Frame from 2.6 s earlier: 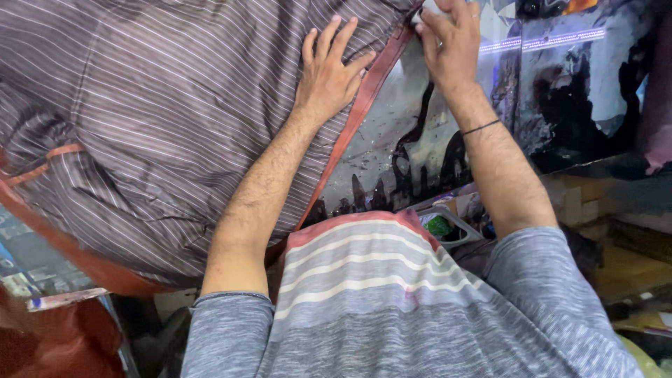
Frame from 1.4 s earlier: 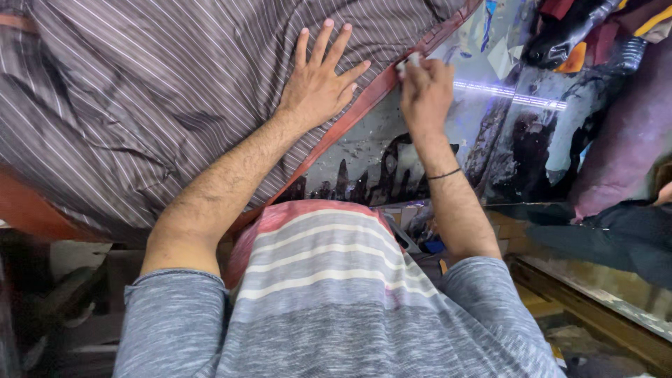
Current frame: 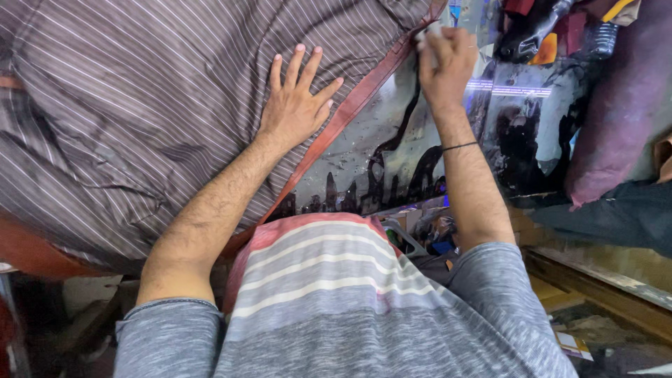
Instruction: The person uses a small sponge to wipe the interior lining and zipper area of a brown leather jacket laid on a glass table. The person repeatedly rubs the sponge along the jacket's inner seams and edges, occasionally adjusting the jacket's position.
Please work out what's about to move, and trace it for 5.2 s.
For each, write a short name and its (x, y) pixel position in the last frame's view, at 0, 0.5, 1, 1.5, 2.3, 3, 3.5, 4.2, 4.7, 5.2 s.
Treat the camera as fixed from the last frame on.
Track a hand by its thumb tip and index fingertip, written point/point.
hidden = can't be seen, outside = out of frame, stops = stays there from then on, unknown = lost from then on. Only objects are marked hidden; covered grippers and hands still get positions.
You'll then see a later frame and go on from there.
brown leather jacket with striped lining: (173, 100) (174, 107) (202, 102) (233, 93) (236, 115) (200, 133) (195, 139) (196, 134) (195, 133) (184, 127)
small black-stained white sponge: (429, 33) (389, 70) (362, 105) (541, 131) (541, 125) (518, 136) (431, 145) (349, 138) (380, 109) (360, 116)
left hand: (329, 105)/(339, 84) (332, 113)/(338, 92) (320, 106)/(325, 88) (327, 106)/(332, 90) (331, 101)/(338, 87) (334, 129)/(345, 106) (329, 128)/(338, 92) (326, 135)/(344, 94) (324, 133)/(345, 94) (313, 156)/(324, 134)
right hand: (423, 49)/(427, 38) (385, 83)/(387, 71) (375, 113)/(375, 99) (532, 134)/(537, 127) (544, 138)/(540, 124) (522, 147)/(524, 135) (428, 149)/(434, 137) (358, 133)/(355, 123) (368, 127)/(367, 117) (355, 132)/(355, 123)

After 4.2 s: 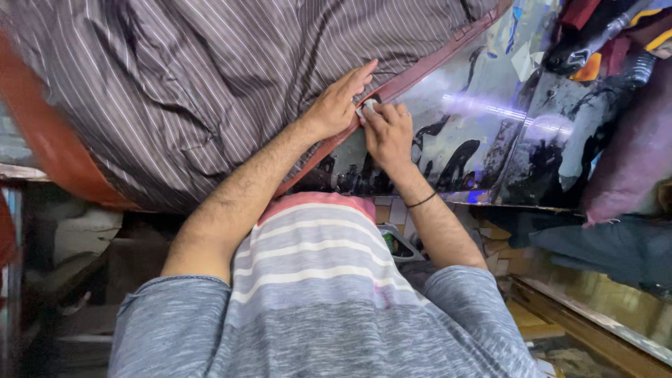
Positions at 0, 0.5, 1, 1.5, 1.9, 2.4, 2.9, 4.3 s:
brown leather jacket with striped lining: (215, 73) (214, 72) (204, 64) (212, 67) (209, 34) outside outside outside
small black-stained white sponge: (369, 108) (405, 82) (383, 87) (337, 123) (340, 120) (444, 45) (500, 25) (491, 106)
left hand: (347, 100)/(375, 59) (344, 99)/(375, 60) (330, 120)/(345, 99) (327, 119)/(342, 99) (321, 116)/(341, 96) (324, 109)/(347, 88) (369, 73)/(379, 64) outside
right hand: (378, 105)/(378, 93) (389, 99)/(391, 89) (375, 103)/(378, 94) (353, 122)/(351, 108) (361, 116)/(361, 100) (417, 70)/(423, 55) (476, 42)/(484, 28) (498, 112)/(500, 106)

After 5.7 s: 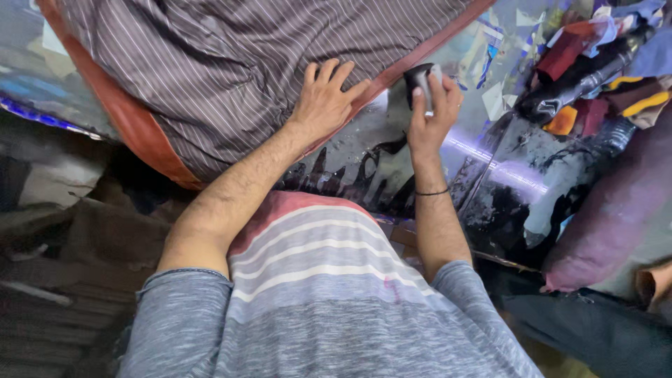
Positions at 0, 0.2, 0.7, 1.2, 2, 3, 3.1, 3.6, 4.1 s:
brown leather jacket with striped lining: (236, 58) (236, 65) (251, 71) (255, 77) (257, 88) (240, 81) (233, 80) stops
small black-stained white sponge: (422, 84) (405, 78) (400, 80) (404, 82) (361, 121) (390, 109) (392, 109) (336, 153) (357, 136)
left hand: (353, 105)/(369, 82) (356, 100)/(371, 78) (359, 96)/(372, 74) (361, 98)/(374, 74) (371, 97)/(383, 79) (339, 140)/(350, 126) (336, 138)/(347, 123) (339, 134)/(353, 118) (339, 135)/(353, 121)
right hand: (418, 95)/(429, 79) (408, 87)/(420, 71) (396, 97)/(399, 86) (396, 97)/(398, 89) (374, 125)/(373, 114) (388, 118)/(391, 111) (386, 124)/(390, 117) (342, 156)/(344, 149) (347, 155)/(350, 148)

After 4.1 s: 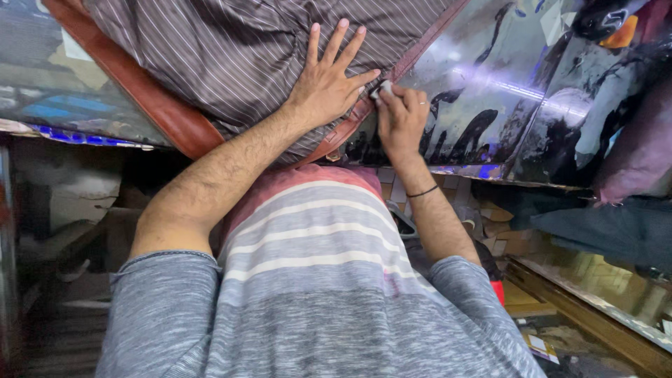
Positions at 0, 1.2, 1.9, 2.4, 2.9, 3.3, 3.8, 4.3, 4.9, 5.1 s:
brown leather jacket with striped lining: (242, 53) outside outside outside outside outside outside (299, 6) (306, 24) (311, 26)
small black-stained white sponge: (381, 91) (442, 28) (516, 72) (518, 70) (507, 69) (489, 65) (485, 64) (477, 67) (426, 68) (463, 42)
left hand: (362, 94)/(375, 75) (351, 89)/(373, 68) (437, 15)/outside outside (468, 28)/(490, 0) (369, 99)/(388, 63) (404, 75)/(423, 27) (410, 94)/(420, 65) (406, 84)/(415, 56) (402, 84)/(416, 56)
right hand: (373, 114)/(375, 106) (426, 54)/(428, 43) (520, 80)/(523, 74) (525, 79)/(529, 71) (515, 79)/(518, 72) (496, 75)/(500, 67) (494, 73)/(498, 63) (487, 78)/(491, 67) (442, 79)/(442, 63) (446, 71)/(445, 58)

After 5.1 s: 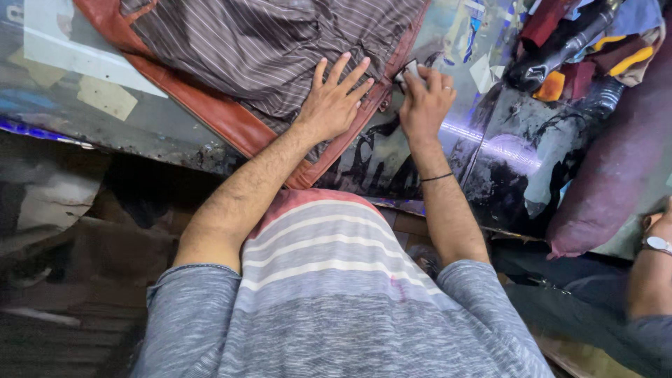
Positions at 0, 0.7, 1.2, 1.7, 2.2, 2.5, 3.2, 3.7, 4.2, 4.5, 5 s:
brown leather jacket with striped lining: (268, 53) (264, 59) outside (248, 23) (257, 42) (260, 47) (257, 55) (258, 61) (282, 77) (297, 80) (299, 80)
small black-stained white sponge: (408, 73) (384, 94) (410, 74) (429, 103) (405, 114) (392, 114) (400, 109) (378, 171) (401, 150) (384, 134) (355, 157)
left hand: (356, 109)/(367, 84) (356, 109)/(370, 85) (365, 97)/(386, 69) (364, 103)/(384, 81) (373, 110)/(388, 93) (371, 113)/(389, 94) (368, 117)/(387, 97) (367, 119)/(384, 105) (346, 159)/(353, 143) (342, 155)/(351, 141) (342, 154)/(351, 143)
right hand: (395, 99)/(392, 87) (392, 104)/(390, 91) (399, 98)/(401, 82) (421, 112)/(430, 101) (399, 130)/(403, 121) (394, 134)/(388, 121) (402, 127)/(398, 115) (381, 186)/(384, 177) (387, 167)/(394, 157) (373, 155)/(372, 146) (362, 159)/(362, 151)

